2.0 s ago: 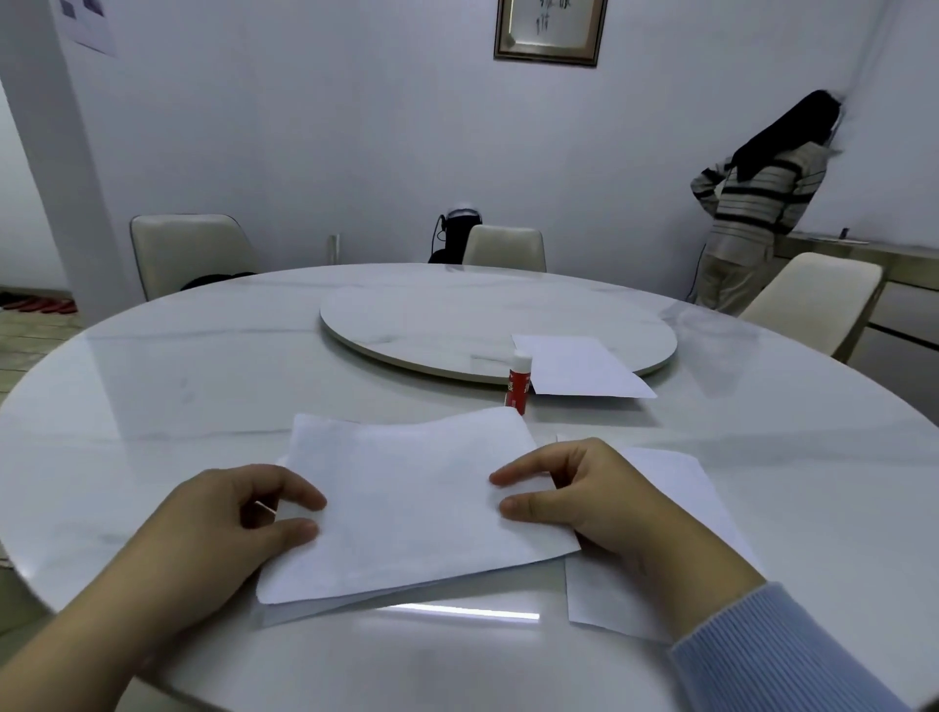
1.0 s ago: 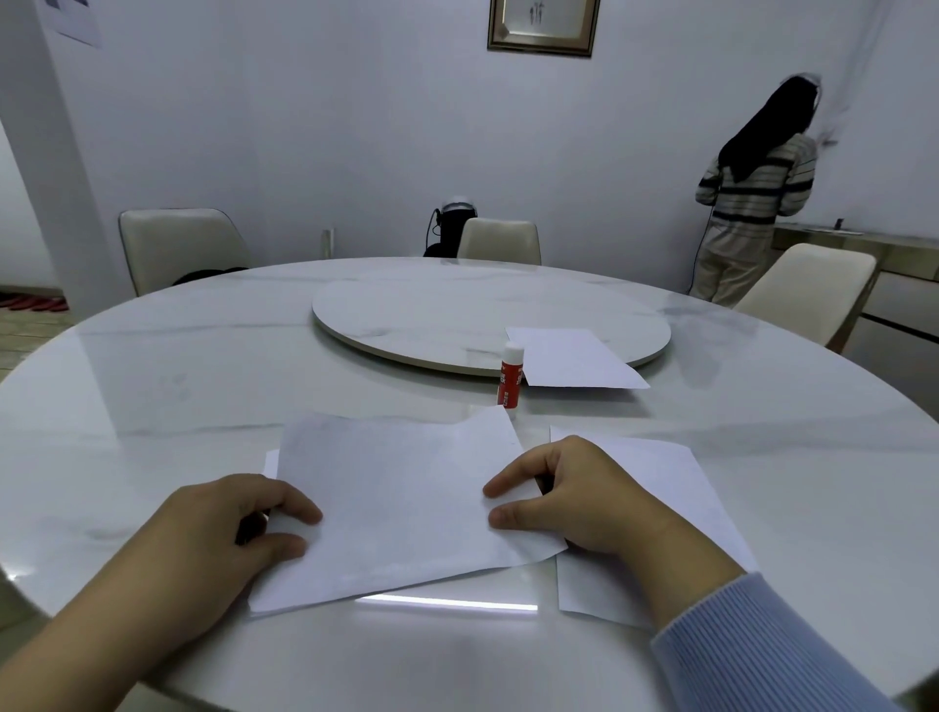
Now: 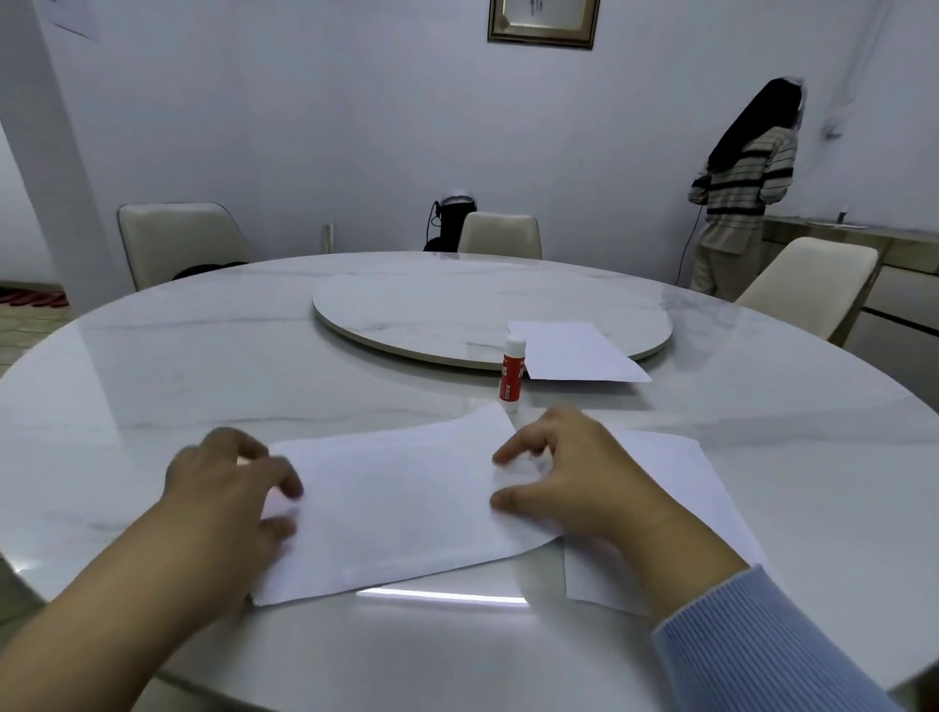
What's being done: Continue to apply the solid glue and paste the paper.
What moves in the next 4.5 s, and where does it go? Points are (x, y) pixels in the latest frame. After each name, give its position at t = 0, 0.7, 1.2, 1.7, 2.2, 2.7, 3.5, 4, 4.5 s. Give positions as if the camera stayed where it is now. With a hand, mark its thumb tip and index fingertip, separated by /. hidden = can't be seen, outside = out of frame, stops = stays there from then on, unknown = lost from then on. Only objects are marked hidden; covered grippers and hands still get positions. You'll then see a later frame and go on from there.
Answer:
white paper sheet: (396, 506) (402, 505) (402, 505) (402, 505) (412, 490) (417, 475) (617, 237) (586, 310) (569, 353)
left hand: (302, 501)/(315, 487) (398, 472)/(377, 422) (372, 474)/(339, 427) (353, 477)/(329, 425) (354, 475)/(327, 424) (343, 468)/(300, 416) (325, 465)/(307, 420) stops
right hand: (488, 492)/(491, 457) (432, 460)/(444, 416) (438, 463)/(455, 421) (451, 465)/(472, 417) (481, 455)/(492, 394) (512, 425)/(506, 431) (711, 292)/(698, 301) unknown

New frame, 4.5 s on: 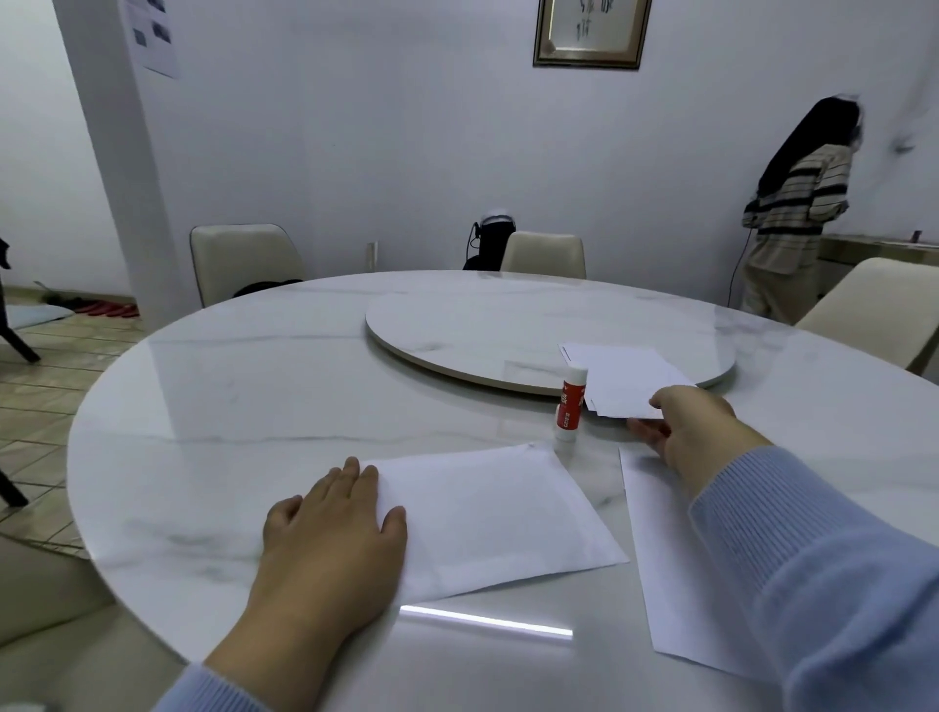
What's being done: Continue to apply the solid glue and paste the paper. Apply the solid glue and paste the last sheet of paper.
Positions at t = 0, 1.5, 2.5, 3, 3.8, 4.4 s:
white paper sheet: (631, 380) (658, 389) stops
white paper sheet: (469, 518) (469, 518) (514, 572) (504, 583) (504, 583) (443, 527)
red glue stick: (569, 404) (559, 430) (588, 415) (530, 433) (618, 555) (606, 420)
left hand: (390, 488)/(371, 438) (534, 489)/(526, 441) (531, 540)/(520, 461) (519, 501)/(495, 443) (517, 494)/(491, 439) (505, 524)/(513, 460)
right hand: (650, 407)/(647, 402) (552, 428)/(550, 434) (582, 414)/(580, 398) (523, 439)/(518, 425) (611, 540)/(594, 551) (599, 414)/(594, 410)

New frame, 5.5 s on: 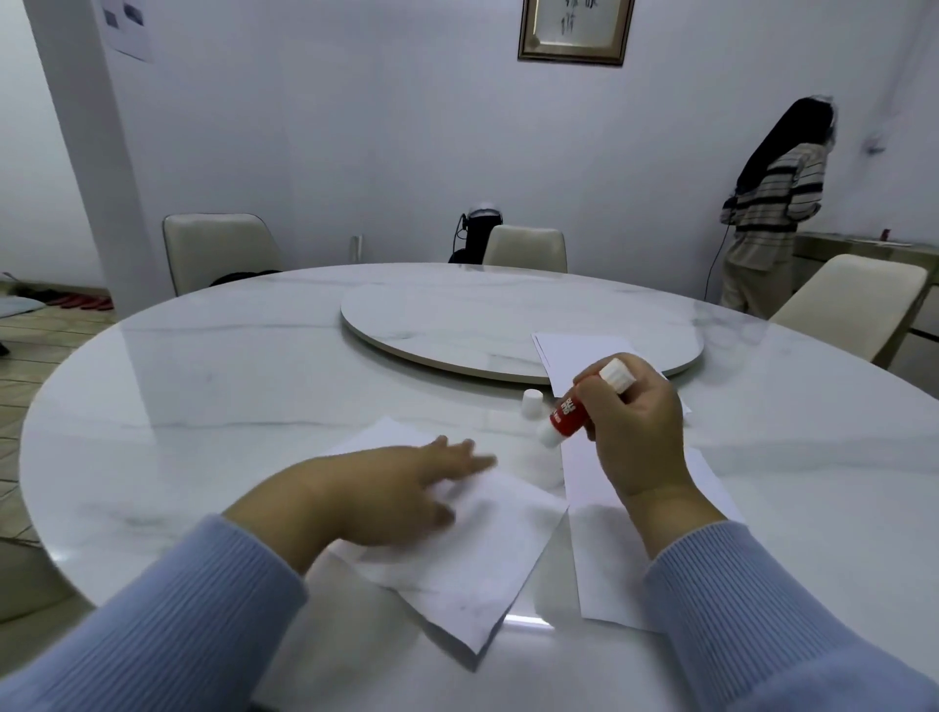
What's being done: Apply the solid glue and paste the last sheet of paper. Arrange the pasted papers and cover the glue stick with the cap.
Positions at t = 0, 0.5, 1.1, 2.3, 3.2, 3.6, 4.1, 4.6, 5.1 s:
white paper sheet: (440, 529) (454, 560) (454, 560) (407, 519) (486, 542) stops
white paper sheet: (646, 529) (646, 529) (646, 529) (646, 529) (722, 540) (864, 378) (502, 434) (476, 493) (492, 494)
red glue stick: (585, 402) (492, 418) (566, 528) (516, 381) stops
left hand: (454, 497)/(493, 444) (478, 524)/(475, 449) (478, 521)/(470, 447) (472, 496)/(423, 437) (455, 493)/(435, 442) (502, 440)/(488, 404) (394, 403)/(372, 330) (379, 460)/(390, 456) (386, 476)/(387, 478)
right hand: (582, 388)/(578, 396) (483, 417)/(480, 406) (554, 517)/(540, 534) (514, 375)/(560, 359) (658, 472)/(634, 414) (863, 325)/(835, 152) (599, 391)/(598, 361) (572, 514)/(567, 480) (576, 522)/(580, 491)

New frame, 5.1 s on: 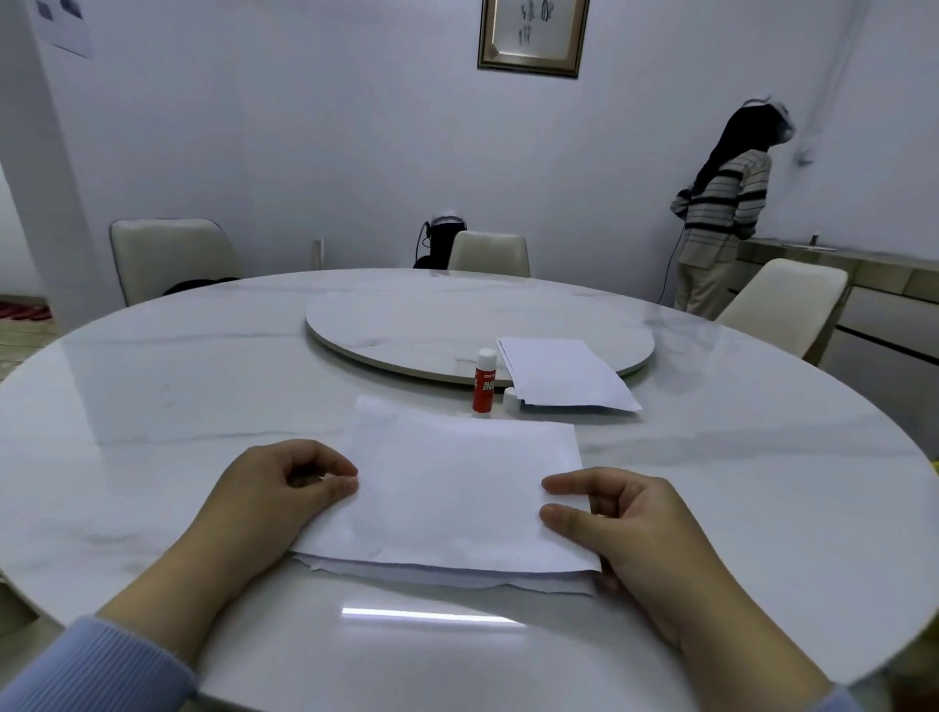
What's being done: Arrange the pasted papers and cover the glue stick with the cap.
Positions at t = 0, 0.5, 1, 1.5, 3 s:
white paper sheet: (458, 490) (459, 505) (459, 509) (459, 511) (465, 531)
left hand: (357, 481)/(358, 482) (353, 494)/(363, 495) (356, 501)/(361, 499) (357, 502)/(362, 502) (432, 477)/(434, 433)
right hand: (536, 513)/(539, 485) (532, 535)/(536, 507) (534, 545)/(535, 523) (532, 545)/(531, 521) (463, 492)/(484, 448)

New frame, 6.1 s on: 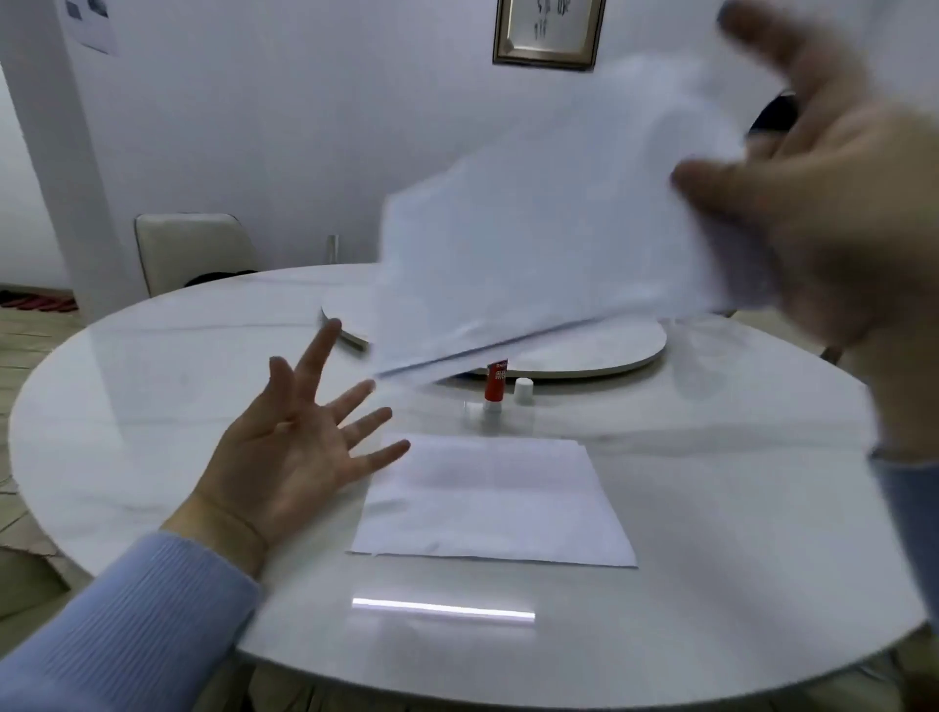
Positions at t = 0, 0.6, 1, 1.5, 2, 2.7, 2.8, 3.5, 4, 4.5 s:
white paper sheet: (565, 228) (479, 441) (482, 464) (485, 487) (486, 498) (483, 503) (484, 502) (499, 479) stops
white pasted paper: (543, 326) (436, 514) (436, 542) hidden hidden hidden hidden hidden hidden hidden
red glue stick: (494, 382) (494, 382) (494, 382) (494, 382) (494, 382) (494, 382) (494, 382) (498, 375) (498, 327) (500, 336)
left hand: (299, 338)/(353, 315) (389, 425)/(389, 407) (395, 467)/(406, 430) (392, 476)/(407, 447) (396, 480)/(410, 447) (416, 566)/(459, 435) (415, 571)/(460, 433) (515, 368)/(491, 355) (497, 320)/(509, 316) (500, 332)/(511, 321)
right hand: (653, 186)/(704, 39) (571, 450)/(563, 412) (576, 465)/(564, 441) (583, 487)/(570, 458) (583, 488)/(565, 467) (532, 511)/(544, 462) (532, 512)/(544, 462) (574, 396)/(576, 377) (528, 352)/(493, 374) (538, 346)/(498, 373)

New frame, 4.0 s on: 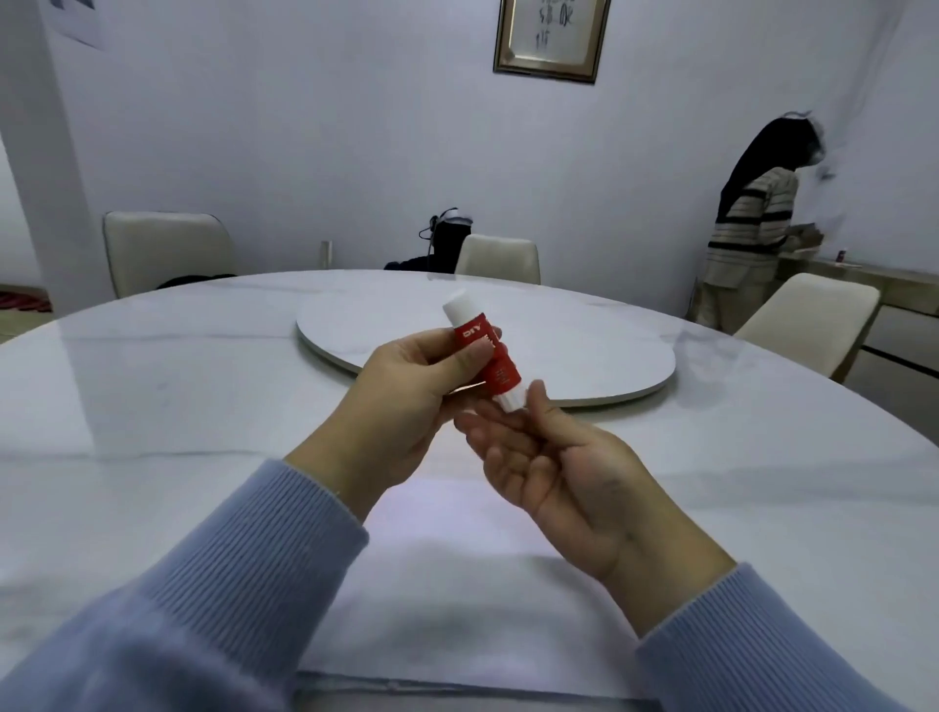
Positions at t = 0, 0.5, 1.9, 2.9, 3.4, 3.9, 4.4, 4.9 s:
red glue stick: (486, 352) (488, 364) (487, 377) (483, 372) (456, 364) (453, 378) (482, 394) (488, 390)
small white glue cap: (518, 422) (518, 422) (518, 422) (518, 422) (518, 422) (530, 429) (496, 334) (497, 336)
left hand: (485, 343)/(501, 338) (488, 360)/(503, 346) (489, 372)/(502, 363) (481, 368)/(495, 357) (454, 346)/(469, 342) (448, 360)/(482, 355) (476, 379)/(517, 381) (483, 375)/(524, 377)
right hand: (523, 384)/(478, 412) (536, 379)/(485, 409) (526, 397)/(476, 439) (517, 400)/(486, 408) (552, 388)/(544, 383) (526, 426)/(509, 424) (494, 324)/(486, 311) (499, 319)/(486, 312)

